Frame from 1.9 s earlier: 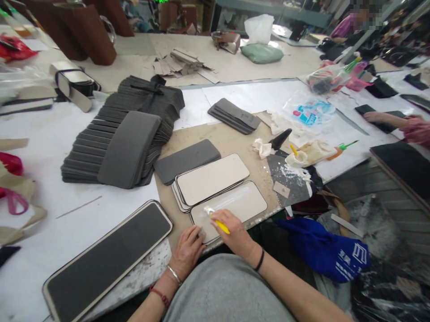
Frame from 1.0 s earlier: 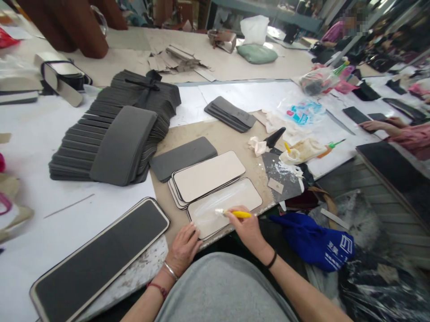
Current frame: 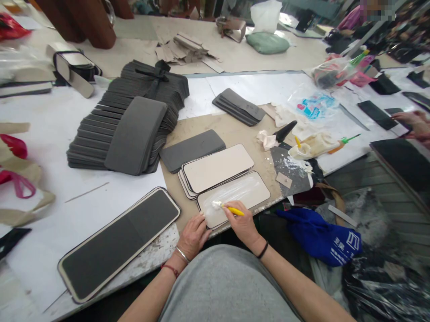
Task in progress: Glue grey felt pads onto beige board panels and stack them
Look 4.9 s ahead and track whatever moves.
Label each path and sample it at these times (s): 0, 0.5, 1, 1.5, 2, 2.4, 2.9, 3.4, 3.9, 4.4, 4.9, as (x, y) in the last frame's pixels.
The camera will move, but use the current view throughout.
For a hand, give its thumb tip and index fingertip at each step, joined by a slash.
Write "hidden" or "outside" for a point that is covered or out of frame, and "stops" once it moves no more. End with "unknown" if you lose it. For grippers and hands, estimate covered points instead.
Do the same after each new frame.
yellow-handled glue brush: (230, 208) (269, 203) (261, 210) (237, 214) (230, 210) (275, 177) (220, 211) (246, 189) (254, 155) (224, 139) (216, 132)
left hand: (209, 230)/(209, 222) (209, 230)/(210, 223) (210, 230)/(212, 222) (209, 230)/(211, 221) (209, 230)/(210, 223) (210, 230)/(211, 222) (210, 230)/(211, 221) (210, 230)/(211, 222) (208, 193)/(199, 182) (204, 194)/(202, 181) (204, 193)/(201, 182)
right hand: (228, 209)/(225, 209) (264, 202)/(262, 202) (257, 209)/(252, 206) (228, 217)/(226, 218) (226, 207)/(225, 209) (271, 175)/(270, 177) (219, 208)/(215, 207) (241, 188)/(240, 188) (251, 156)/(254, 158) (214, 144)/(221, 140) (216, 135)/(214, 134)

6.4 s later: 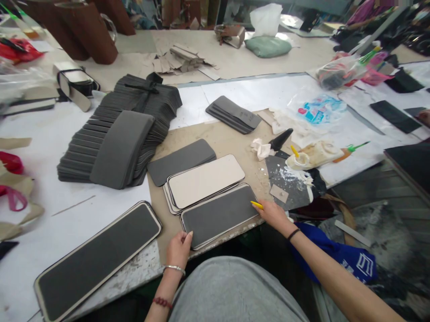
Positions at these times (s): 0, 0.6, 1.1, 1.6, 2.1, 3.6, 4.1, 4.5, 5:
yellow-handled glue brush: (262, 207) (260, 202) (259, 202) (260, 200) (259, 198) (266, 195) (260, 224) (264, 222) (264, 202)
beige board panel: (220, 217) (220, 217) (220, 217) (220, 217) (220, 217) (225, 215) (215, 223) (223, 218) (234, 209)
grey felt pad: (220, 216) (223, 214) (222, 214) (221, 216) (224, 212) (224, 211) (214, 219) (221, 214) (234, 208)
left hand: (193, 232)/(189, 243) (193, 233)/(190, 242) (193, 232)/(189, 242) (192, 232)/(186, 234) (191, 232)/(186, 235) (196, 231)/(195, 225) (196, 232)/(196, 224) (201, 233)/(200, 230) (204, 241)/(209, 228)
right hand: (256, 207)/(258, 207) (254, 203)/(257, 204) (254, 203)/(257, 205) (254, 203)/(260, 203) (253, 202)/(259, 200) (254, 201)/(248, 194) (260, 217)/(253, 219) (261, 215)/(257, 218) (261, 201)/(262, 200)

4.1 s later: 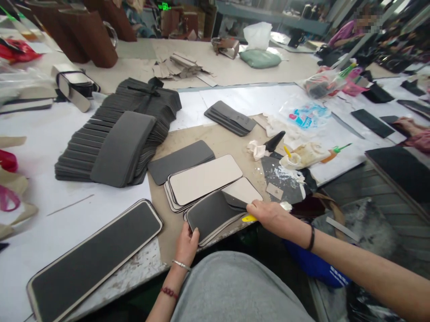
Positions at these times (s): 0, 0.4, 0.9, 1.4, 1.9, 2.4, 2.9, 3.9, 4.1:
yellow-handled glue brush: (259, 216) (262, 215) (261, 198) (286, 190) (263, 199) (259, 200) (258, 199) (263, 203) (265, 205)
beige board panel: (216, 217) (223, 213) (233, 205) (242, 200) (221, 215) (220, 218) stops
grey felt pad: (215, 213) (222, 209) (233, 203) (242, 199) (221, 214) (219, 217) stops
left hand: (198, 228)/(197, 220) (203, 228)/(201, 226) (206, 235)/(210, 223) (204, 232)/(206, 227) (191, 229)/(182, 233) (192, 228)/(189, 232) (192, 227)/(189, 233) (191, 231)/(189, 232) (190, 232)/(188, 233)
right hand: (259, 209)/(252, 211) (259, 209)/(255, 212) (258, 197)/(259, 196) (270, 194)/(271, 193) (253, 201)/(253, 201) (252, 204)/(255, 207) (250, 203)/(256, 208) (254, 205)/(259, 210) (254, 206)/(259, 211)

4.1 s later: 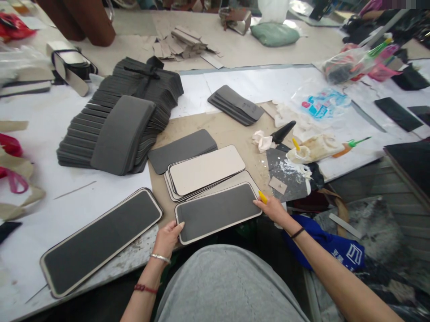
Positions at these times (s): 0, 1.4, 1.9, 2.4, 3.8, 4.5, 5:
yellow-handled glue brush: (265, 199) (159, 200) (157, 200) (155, 199) (156, 199) (156, 199) (132, 199)
beige board panel: (218, 213) (98, 239) (93, 243) (96, 241) (101, 239) (99, 236) (99, 236)
grey felt pad: (218, 212) (96, 239) (91, 242) (93, 240) (99, 238) (99, 234) (99, 234)
left hand: (187, 223)/(186, 223) (31, 280)/(29, 294) (20, 284)/(30, 286) (33, 279)/(40, 282) (34, 279)/(32, 284) (103, 233)/(93, 218) (102, 233)/(94, 219)
right hand: (254, 200)/(259, 205) (149, 206)/(156, 207) (148, 206)/(155, 207) (147, 205)/(155, 206) (148, 206)/(156, 205) (148, 206)/(155, 203) (125, 197)/(129, 197)

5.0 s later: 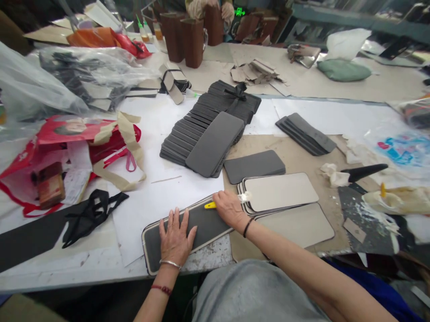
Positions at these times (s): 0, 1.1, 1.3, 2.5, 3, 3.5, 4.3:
yellow-handled glue brush: (222, 203) (226, 208) (264, 222) (404, 197) outside outside (346, 223)
left hand: (194, 226)/(188, 210) (201, 228)/(199, 209) (215, 229)/(217, 210) unknown
right hand: (218, 200)/(217, 200) (215, 206)/(218, 205) (255, 216)/(254, 212) (403, 200)/(399, 199) outside/(429, 204) outside (344, 218)/(338, 218)

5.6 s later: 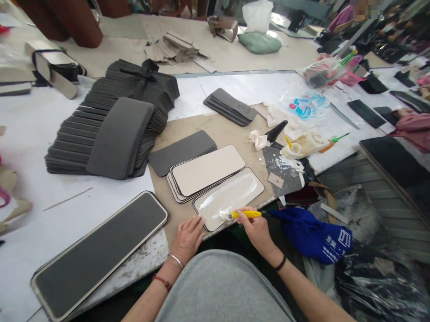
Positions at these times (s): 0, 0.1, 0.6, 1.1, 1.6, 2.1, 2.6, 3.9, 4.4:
yellow-handled glue brush: (242, 215) (259, 201) (236, 206) (254, 187) (263, 173) (255, 193) (229, 214) (264, 157) hidden
right hand: (245, 210)/(243, 210) (257, 200)/(256, 200) (234, 203)/(232, 204) (250, 186)/(249, 187) (260, 170)/(260, 172) (251, 194)/(248, 192) (227, 213)/(225, 213) (261, 158)/(257, 160) unknown

